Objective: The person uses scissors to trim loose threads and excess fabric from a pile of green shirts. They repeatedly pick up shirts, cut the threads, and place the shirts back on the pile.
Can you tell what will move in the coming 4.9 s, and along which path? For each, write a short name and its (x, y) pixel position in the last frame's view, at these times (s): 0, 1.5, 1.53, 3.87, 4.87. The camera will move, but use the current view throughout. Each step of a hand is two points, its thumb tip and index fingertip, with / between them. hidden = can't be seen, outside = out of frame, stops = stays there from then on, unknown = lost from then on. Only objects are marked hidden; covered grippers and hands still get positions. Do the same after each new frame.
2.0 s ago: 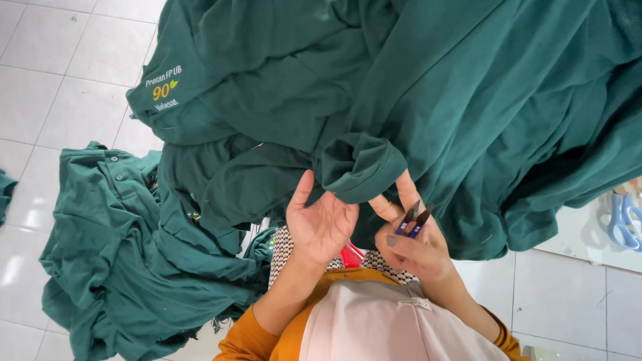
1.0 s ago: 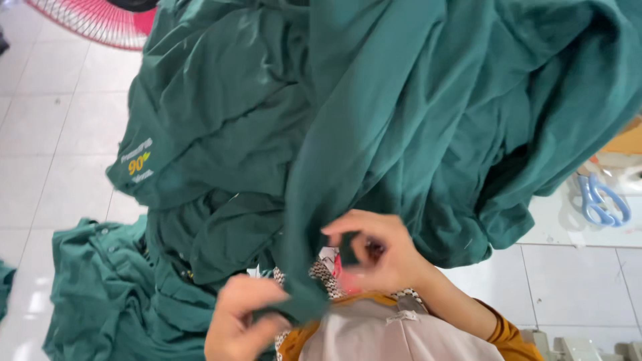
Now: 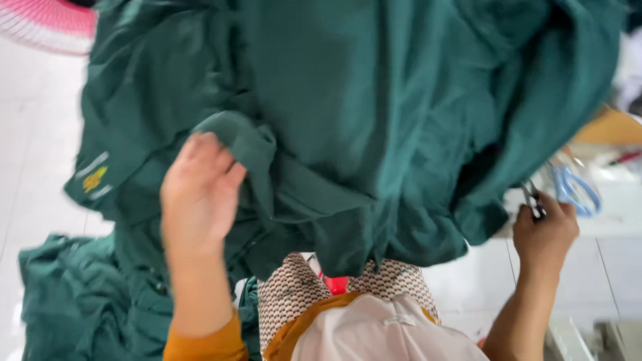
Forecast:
green long-sleeved shirt: (391, 110) (371, 85) (355, 92) (366, 89) (345, 97)
scissors with light blue handles: (565, 178) (565, 178) (565, 178) (484, 251) (422, 236)
left hand: (213, 154)/(201, 154) (280, 327)/(291, 325) (284, 340)/(300, 335) (305, 207)/(262, 144) (308, 226)/(277, 160)
right hand: (530, 211)/(539, 192) (385, 248)/(418, 205) (374, 261)/(386, 220) (457, 291)/(484, 304) (422, 266)/(449, 247)

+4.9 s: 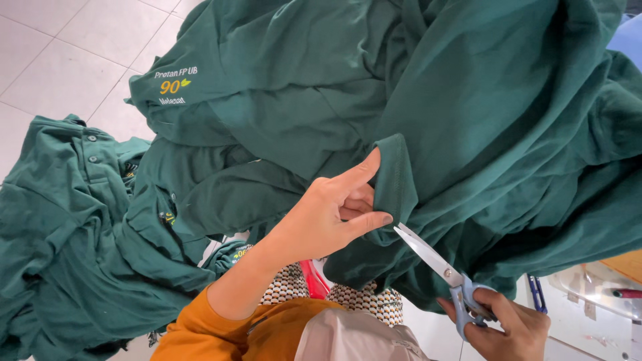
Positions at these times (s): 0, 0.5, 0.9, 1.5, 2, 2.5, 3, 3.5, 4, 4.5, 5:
green long-sleeved shirt: (492, 125) (500, 126) (500, 132) (496, 136) (496, 139) (501, 137) (503, 139) stops
scissors with light blue handles: (451, 276) (441, 277) (436, 279) (433, 276) (429, 279) (426, 278) (429, 275) stops
left hand: (386, 221)/(387, 150) (393, 224)/(390, 154) (394, 226)/(380, 154) (403, 228)/(393, 157) (407, 224)/(383, 200) (402, 215)/(386, 235) (406, 220)/(375, 241) (408, 221)/(380, 241) (409, 230)/(395, 240) (406, 229)/(414, 223) (408, 228)/(412, 227)
right hand: (440, 303)/(477, 296) (430, 294)/(456, 302) (417, 294)/(452, 303) (413, 291)/(444, 305) (411, 290)/(433, 305) (402, 289)/(430, 306) (404, 288)/(435, 298) (413, 284)/(433, 303) (405, 292)/(440, 299) (406, 293)/(441, 301) (417, 287)/(438, 303)

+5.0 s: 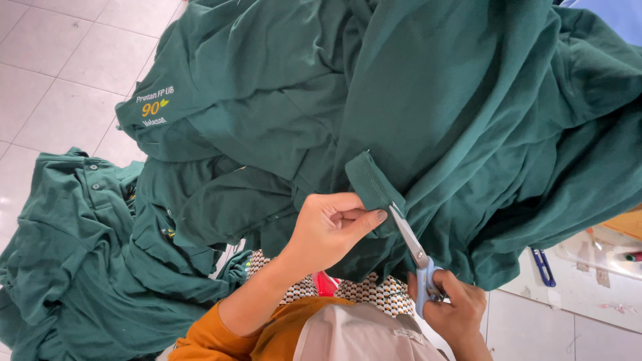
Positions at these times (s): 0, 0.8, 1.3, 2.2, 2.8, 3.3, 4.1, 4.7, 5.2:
left hand: (382, 216)/(388, 214) (379, 217)/(385, 212) (382, 217)/(387, 210) (379, 214)/(378, 210) (383, 216)/(379, 217) (381, 212)/(338, 228) (381, 221)/(383, 219) (382, 217)/(388, 213) (379, 222)/(380, 224)
right hand: (412, 274)/(434, 287) (401, 277)/(432, 284) (400, 281)/(433, 286) (402, 281)/(434, 289) (405, 281)/(435, 289) (412, 275)/(431, 289) (398, 282)/(433, 286) (408, 272)/(429, 285) (394, 282)/(431, 289)

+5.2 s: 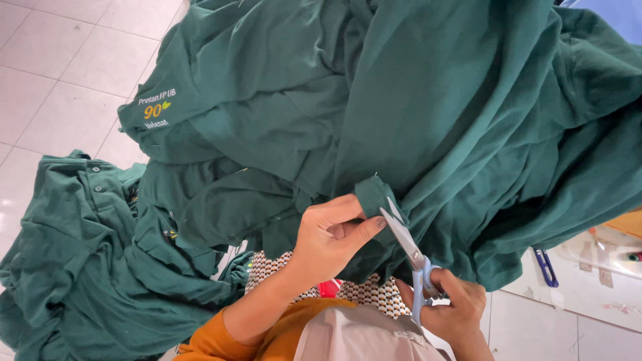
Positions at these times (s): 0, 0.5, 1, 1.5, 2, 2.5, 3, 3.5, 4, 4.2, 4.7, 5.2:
green long-sleeved shirt: (461, 120) (462, 120) (462, 122) (462, 122) (461, 121) (460, 119) (455, 119) (450, 130) (446, 150) (444, 145) (437, 135) (441, 130)
scissors with light blue handles: (417, 259) (418, 260) (417, 260) (414, 262) (413, 258) (412, 260) (417, 262) (432, 222) (437, 266) (399, 252) (370, 266) (628, 290)
left hand: (381, 223)/(382, 224) (383, 224)/(387, 221) (386, 225)/(393, 211) (381, 219)/(354, 238) (378, 224)/(347, 238) (377, 225)/(342, 241) (372, 227)/(332, 237) (337, 241)/(341, 244) (344, 241)/(325, 244) (352, 259)/(338, 259) (301, 304)/(306, 286) (207, 176)/(199, 139)
right hand: (397, 282)/(433, 289) (398, 283)/(433, 289) (402, 281)/(433, 290) (393, 286)/(428, 292) (399, 278)/(429, 290) (395, 281)/(428, 292) (396, 297)/(416, 298) (367, 259)/(387, 247) (392, 308)/(408, 287) (362, 283)/(380, 263) (363, 302)/(376, 277) (531, 260)/(556, 276)

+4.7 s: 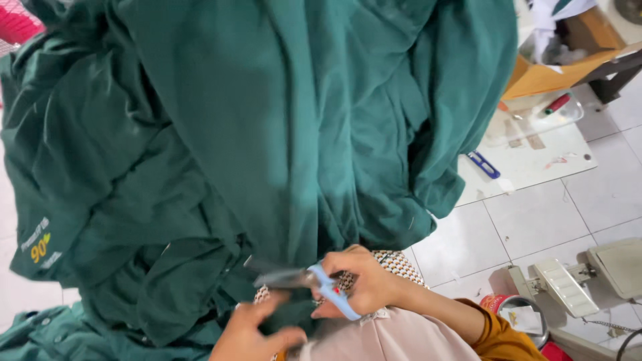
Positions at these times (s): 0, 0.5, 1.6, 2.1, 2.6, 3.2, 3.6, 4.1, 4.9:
green long-sleeved shirt: (316, 115) (311, 111) hidden (261, 132) (292, 116) (297, 119) (255, 133) (262, 123) (250, 130)
scissors with light blue handles: (309, 278) (533, 163) hidden hidden (573, 172) (493, 140) (455, 166) (457, 159) (440, 161)
left hand: (292, 332)/(290, 312) (129, 279)/(101, 249) (63, 198)/outside (275, 179)/(262, 163) (306, 150)/(314, 157) (278, 254)/(295, 243) (216, 198)/(191, 184) (211, 200)/(201, 209) (210, 188)/(194, 177)
right hand: (317, 316)/(320, 284) (451, 180)/(476, 183) unknown

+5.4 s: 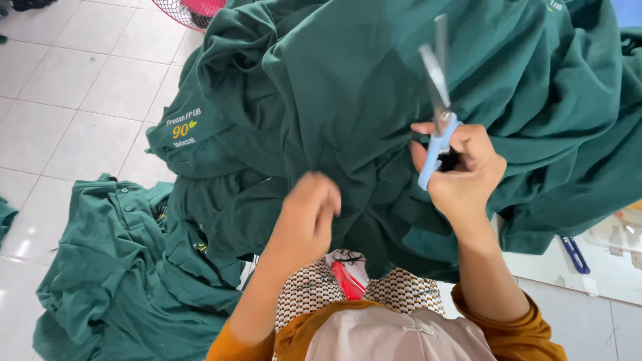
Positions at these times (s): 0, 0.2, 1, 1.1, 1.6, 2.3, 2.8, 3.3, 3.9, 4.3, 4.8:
green long-sleeved shirt: (431, 110) (425, 106) (432, 113) (432, 111) (425, 117) (429, 116) (414, 118) (427, 120) (435, 100) (439, 105) (434, 109)
scissors with light blue handles: (441, 115) (483, 104) (533, 99) (533, 102) (493, 184) (536, 210) outside (514, 5) (421, 118) (599, 132) (550, 117)
left hand: (331, 194)/(336, 215) (339, 321)/(339, 317) (362, 143)/(364, 142) (352, 138)/(359, 126) (435, 233)/(438, 225) (366, 302)/(332, 290) (441, 300)/(436, 223) (356, 178)/(352, 166) (376, 149)/(383, 143) (390, 176)/(407, 180) (400, 186)/(409, 207)
right hand: (404, 141)/(436, 145) (421, 144)/(457, 138) (445, 147)/(477, 143) (446, 156)/(475, 149) (437, 233)/(458, 220) (465, 267)/(485, 242) (594, 205)/(620, 193) (440, 66)/(480, 54) (370, 180)/(420, 165) (469, 196)/(502, 178) (494, 208)/(506, 184)

